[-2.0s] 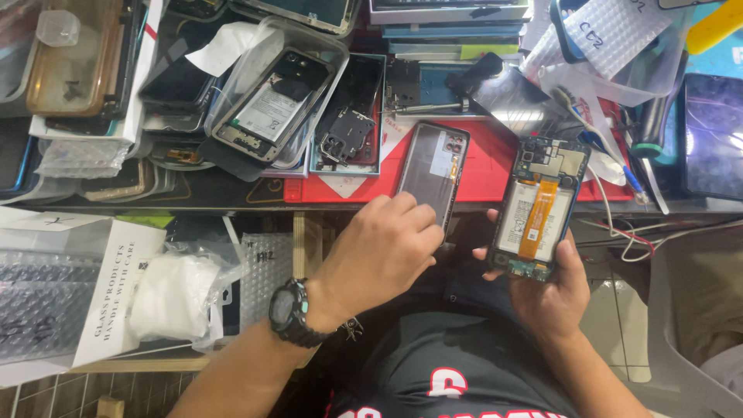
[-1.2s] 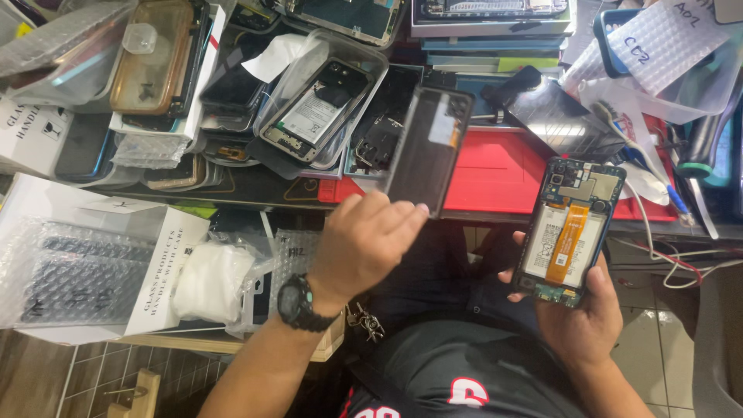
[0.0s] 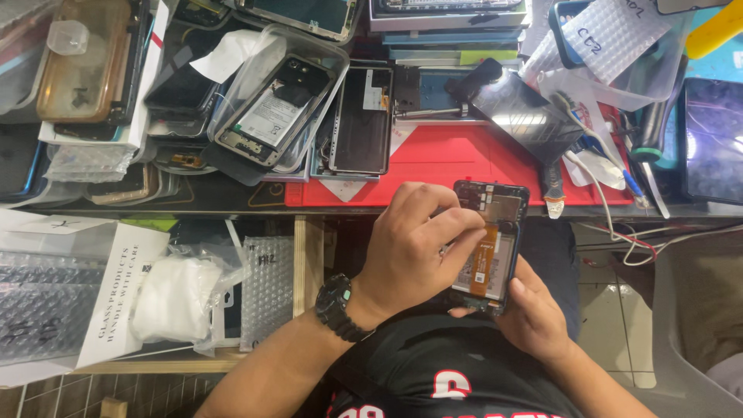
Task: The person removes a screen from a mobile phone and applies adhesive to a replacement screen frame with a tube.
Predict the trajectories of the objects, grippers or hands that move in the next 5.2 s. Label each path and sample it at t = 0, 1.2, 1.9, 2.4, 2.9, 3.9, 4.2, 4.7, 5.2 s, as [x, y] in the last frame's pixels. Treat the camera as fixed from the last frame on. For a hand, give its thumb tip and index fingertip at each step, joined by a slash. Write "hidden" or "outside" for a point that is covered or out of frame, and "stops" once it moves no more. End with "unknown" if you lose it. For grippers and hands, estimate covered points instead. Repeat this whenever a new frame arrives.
opened phone body with exposed battery: [488, 246] [471, 260] [468, 264] [474, 264] [470, 276] [474, 272] [486, 269] [468, 240] [472, 248]
left hand: [480, 232]/[477, 218] [465, 234]/[460, 229] [458, 233]/[461, 229] [448, 244]/[449, 240] [448, 247]/[441, 249] [448, 249]/[456, 242] [463, 275]/[474, 258] [500, 315]/[491, 312] [506, 326]/[499, 326]
right hand: [517, 280]/[481, 243] [496, 297]/[465, 258] [504, 291]/[459, 259] [513, 293]/[458, 266] [505, 318]/[461, 274] [518, 294]/[457, 263] [531, 285]/[465, 265] [541, 285]/[476, 265] [524, 299]/[471, 263]

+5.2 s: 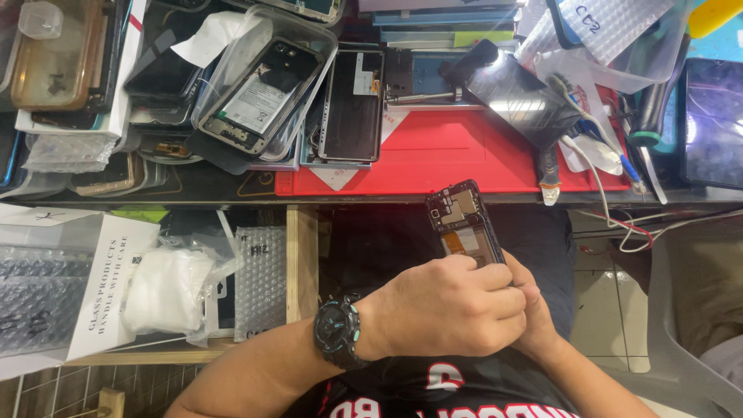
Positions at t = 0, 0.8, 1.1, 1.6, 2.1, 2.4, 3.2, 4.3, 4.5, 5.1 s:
opened phone body with exposed battery: [468, 237] [466, 244] [489, 245] [499, 251] [498, 244] [493, 242] [487, 228] [466, 177] [455, 172] [451, 160]
phone screen with orange flex cable: hidden hidden hidden hidden hidden hidden [527, 229] [523, 224] [520, 240] [500, 269]
left hand: [502, 315]/[495, 315] [505, 332]/[508, 323] [492, 311]/[491, 300] [494, 342]/[460, 234] [497, 327]/[465, 215] [488, 315]/[452, 200] [482, 295]/[437, 191] [462, 260]/[415, 155] [442, 230]/[416, 137] [446, 204]/[441, 152]
right hand: [521, 287]/[468, 252] [502, 279]/[462, 259] [545, 273]/[491, 250] [535, 302]/[507, 242] [514, 304]/[512, 231] [494, 294]/[511, 228] [481, 279]/[525, 211] [512, 260]/[556, 200] [529, 267]/[549, 203] [508, 289]/[521, 227]

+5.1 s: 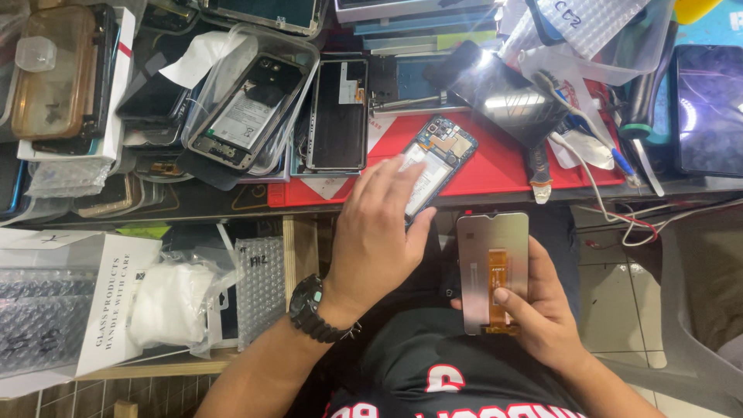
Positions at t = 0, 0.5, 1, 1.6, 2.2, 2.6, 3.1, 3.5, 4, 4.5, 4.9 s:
phone screen with orange flex cable: [492, 273] [475, 286] [472, 284] [509, 268] [592, 253] [605, 268] [629, 278] [631, 279] [637, 283] [528, 340] [500, 326]
small blue protective film: hidden hidden hidden hidden hidden [522, 294] [529, 288] [530, 288] [537, 289] hidden hidden
left hand: [429, 211]/[419, 161] [454, 234]/[448, 229] [443, 234]/[442, 231] [431, 249]/[427, 244] [458, 283]/[454, 284] [445, 284]/[459, 253] [445, 279]/[454, 264] [431, 273]/[454, 243] [427, 260]/[437, 227] [496, 268]/[504, 264] [518, 267]/[519, 261]
right hand: [501, 293]/[512, 230] [486, 303]/[483, 245] [484, 301]/[477, 241] [559, 271]/[527, 222] [586, 307]/[566, 232] [577, 316]/[581, 237] [592, 325]/[615, 249] [591, 325]/[617, 251] [593, 323]/[633, 247] [575, 335]/[550, 287] [529, 275]/[532, 240]

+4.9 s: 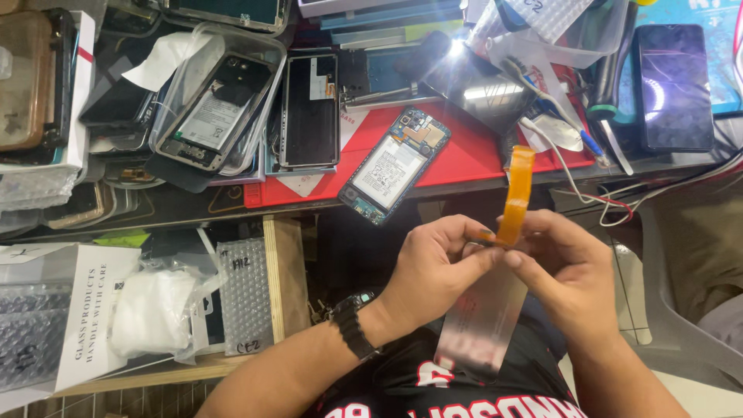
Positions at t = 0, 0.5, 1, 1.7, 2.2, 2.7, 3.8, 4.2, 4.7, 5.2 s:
left hand: [498, 251]/[499, 245] [471, 243]/[465, 234] [475, 247]/[469, 240] [477, 244]/[470, 239] [473, 241]/[462, 236] [468, 241]/[467, 233] [468, 243]/[468, 236] stops
right hand: [511, 258]/[513, 222] [491, 249]/[484, 233] stops

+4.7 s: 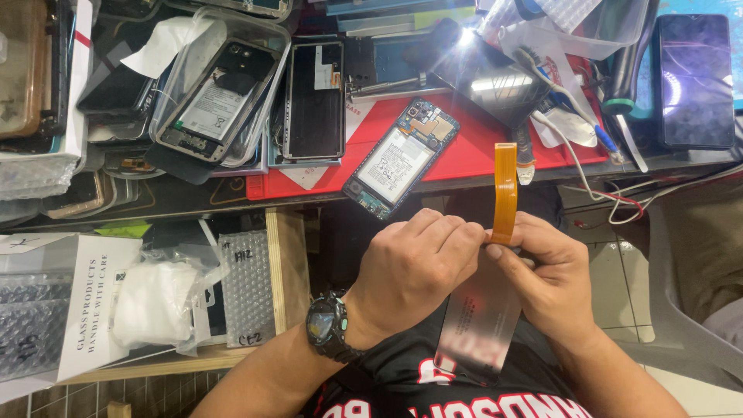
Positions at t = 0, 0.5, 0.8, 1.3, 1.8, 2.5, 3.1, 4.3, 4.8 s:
left hand: [472, 248]/[475, 231] [469, 245]/[472, 236] [467, 239]/[467, 226] [469, 239]/[460, 234] [475, 242]/[467, 237] [469, 238]/[464, 233] [468, 242]/[462, 237] [469, 241]/[468, 231] [469, 250]/[477, 230]
right hand: [492, 253]/[485, 238] [493, 251]/[487, 234] [488, 247]/[483, 234] [488, 246]/[483, 230] [486, 247]/[483, 231] [487, 245]/[482, 228] [484, 248]/[477, 230] [482, 241]/[478, 225] [486, 242]/[478, 226]

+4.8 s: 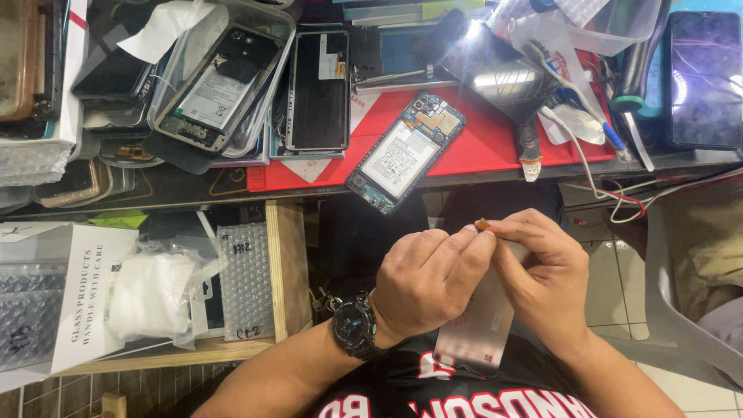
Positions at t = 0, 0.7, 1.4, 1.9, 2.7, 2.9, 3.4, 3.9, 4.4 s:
left hand: [477, 247]/[487, 227] [485, 249]/[478, 232] [486, 267]/[486, 250] [490, 269]/[490, 251] [490, 235]/[487, 228] [492, 240]/[491, 231] [481, 249]/[493, 236] [484, 253]/[491, 244] [440, 261]/[437, 253]
right hand: [493, 238]/[485, 223] [492, 240]/[485, 223] [488, 252]/[483, 221] [488, 253]/[478, 227] [510, 233]/[486, 229] [510, 234]/[487, 231] [512, 238]/[486, 224] [510, 229]/[485, 222] [511, 226]/[481, 225]

